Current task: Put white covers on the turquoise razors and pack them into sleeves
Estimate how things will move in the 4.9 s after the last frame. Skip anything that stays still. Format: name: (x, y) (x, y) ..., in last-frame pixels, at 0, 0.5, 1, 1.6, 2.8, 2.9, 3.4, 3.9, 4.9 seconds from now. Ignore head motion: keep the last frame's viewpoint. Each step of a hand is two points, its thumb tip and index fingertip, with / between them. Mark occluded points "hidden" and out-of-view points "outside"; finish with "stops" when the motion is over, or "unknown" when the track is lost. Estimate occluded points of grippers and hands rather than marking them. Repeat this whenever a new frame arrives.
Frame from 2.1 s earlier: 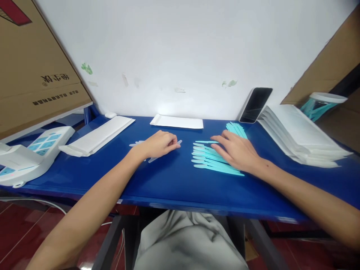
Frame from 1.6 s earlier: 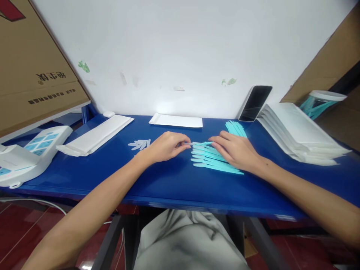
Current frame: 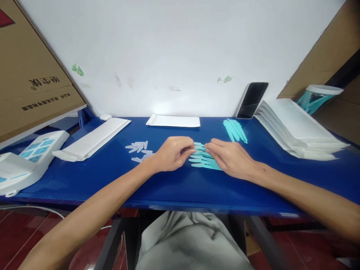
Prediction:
bunch of turquoise razors: (205, 159) (205, 159) (205, 159) (205, 159) (205, 159) (205, 159) (205, 159) (204, 157) (202, 148)
single turquoise razor: (206, 146) (215, 133) (210, 141) hidden hidden hidden hidden hidden hidden
small white razor cover: (196, 143) (202, 131) (197, 139) hidden hidden hidden hidden hidden hidden
pile of white razor covers: (138, 151) (138, 151) (142, 149) hidden (142, 141) stops
left hand: (197, 152)/(190, 156) (168, 127)/(170, 130) (159, 157)/(157, 140) (154, 138)/(157, 133) (199, 143)/(203, 144) (199, 143)/(203, 144) (197, 141)/(200, 141) (198, 139)/(196, 144) (196, 150)/(198, 138)
right hand: (208, 151)/(206, 155) (217, 135)/(211, 131) (212, 143)/(206, 141) (211, 145)/(204, 143) (209, 149)/(201, 149) (210, 148)/(201, 149) (208, 151)/(200, 151) (206, 170)/(195, 154) (206, 153)/(196, 148)

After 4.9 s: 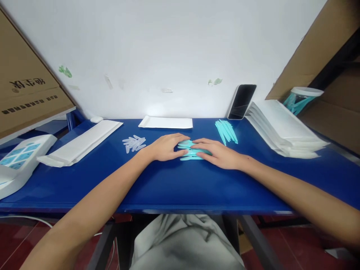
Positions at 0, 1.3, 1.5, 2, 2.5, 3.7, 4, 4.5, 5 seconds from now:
bunch of turquoise razors: (193, 150) (196, 151) stops
left hand: (188, 151)/(191, 139) (189, 149)/(194, 140) (186, 147)/(194, 140) (187, 149)/(194, 140) (188, 151)/(195, 140) (190, 154)/(190, 151) (190, 150)/(189, 151) (191, 153)/(189, 149) (192, 152)/(193, 139)
right hand: (198, 155)/(189, 149) (200, 149)/(194, 148) (200, 148)/(196, 148) (200, 148)/(197, 148) (200, 146)/(197, 147) (205, 144)/(202, 143) (204, 145)/(202, 144) (204, 145)/(202, 147) (203, 147)/(200, 147)

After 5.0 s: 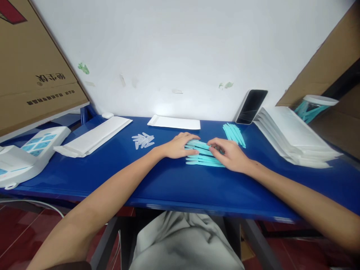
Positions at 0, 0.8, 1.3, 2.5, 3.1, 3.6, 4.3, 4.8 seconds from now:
left hand: (199, 152)/(201, 140) (193, 137)/(196, 135) (201, 141)/(204, 133) (199, 154)/(202, 141) (200, 153)/(202, 144) (200, 153)/(197, 148) stops
right hand: (211, 148)/(207, 148) (208, 150)/(200, 145) (201, 165)/(198, 142) (203, 154)/(199, 141) (205, 153)/(200, 148) (206, 152)/(199, 147) (207, 153)/(199, 146) (207, 154)/(204, 153)

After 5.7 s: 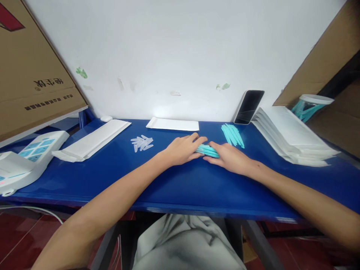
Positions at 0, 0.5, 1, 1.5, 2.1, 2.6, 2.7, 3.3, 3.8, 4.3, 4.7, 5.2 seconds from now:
bunch of turquoise razors: (208, 151) (232, 132) (222, 138) (226, 137) (224, 137) (235, 133) (228, 138) (226, 138) (227, 136) (225, 137) (219, 143) (210, 153)
white packing sleeve: (173, 124) (173, 124) (173, 124) (173, 124) (173, 124) (173, 124) (173, 124) (175, 128) (190, 138) (189, 134) (192, 136) (192, 137)
left hand: (202, 153)/(206, 141) (208, 150)/(213, 131) (239, 143)/(235, 120) (243, 139)/(239, 135) (250, 141)/(234, 141) (199, 119)/(200, 116) (193, 129)/(189, 122) (184, 130)/(183, 125) (190, 130)/(192, 131) (182, 131)/(178, 133) (178, 140)/(181, 138) (189, 150)/(189, 144)
right hand: (205, 158)/(208, 153) (216, 133)/(218, 140) (203, 145)/(203, 149) (207, 147)/(211, 150) (205, 150)/(214, 156) (211, 139)/(226, 147) (210, 141)/(224, 149) (208, 143)/(222, 149) (209, 147)/(224, 149) (209, 146)/(222, 149) (209, 150)/(221, 154) (213, 154)/(215, 157)

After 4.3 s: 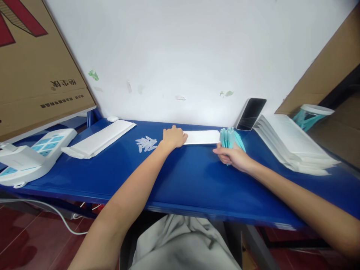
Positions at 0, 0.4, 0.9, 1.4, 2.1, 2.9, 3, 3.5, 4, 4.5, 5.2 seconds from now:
bunch of turquoise razors: (227, 142) (221, 148) (212, 156) (214, 154) (215, 151) (218, 148) (219, 147) (220, 148) (221, 145) (219, 150) (214, 151)
white packing sleeve: (192, 137) (195, 139) (196, 140) (191, 140) (188, 136) (189, 130) (189, 132) (188, 138) (190, 137) (188, 141) (184, 141)
left hand: (185, 134)/(181, 135) (181, 143)/(184, 141) (191, 152)/(191, 147) (199, 152)/(196, 150) (201, 145)/(200, 147) (203, 153)/(214, 142) (203, 158)/(217, 141) (209, 156)/(215, 138) (202, 157)/(212, 140) (207, 154)/(207, 150) (204, 156)/(207, 144)
right hand: (211, 150)/(224, 154) (211, 154)/(222, 158) (215, 157)/(216, 161) (216, 156)/(219, 160) (221, 152)/(223, 156) (225, 149)/(226, 152) (227, 149)/(226, 152) (226, 150)/(227, 152) (227, 149)/(229, 150) (226, 151)/(227, 152) (218, 156)/(217, 150)

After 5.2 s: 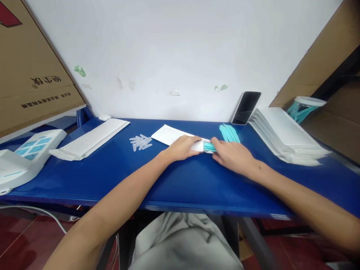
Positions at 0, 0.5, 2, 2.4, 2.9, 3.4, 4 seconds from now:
bunch of turquoise razors: (210, 147) (211, 147) (212, 137) (193, 93) (164, 62) hidden hidden
white packing sleeve: (179, 138) (178, 138) (182, 133) (184, 111) (176, 105) (176, 102) (222, 124)
left hand: (200, 152)/(203, 140) (201, 152)/(205, 143) (194, 137)/(197, 135) (192, 110)/(188, 112) (179, 88)/(178, 93) (184, 102)/(177, 92) (197, 136)/(205, 123)
right hand: (215, 152)/(213, 146) (215, 151)/(212, 147) (233, 135)/(228, 118) (217, 141)/(212, 136) (211, 144)/(207, 142) (209, 145)/(206, 145) (209, 142)/(208, 131)

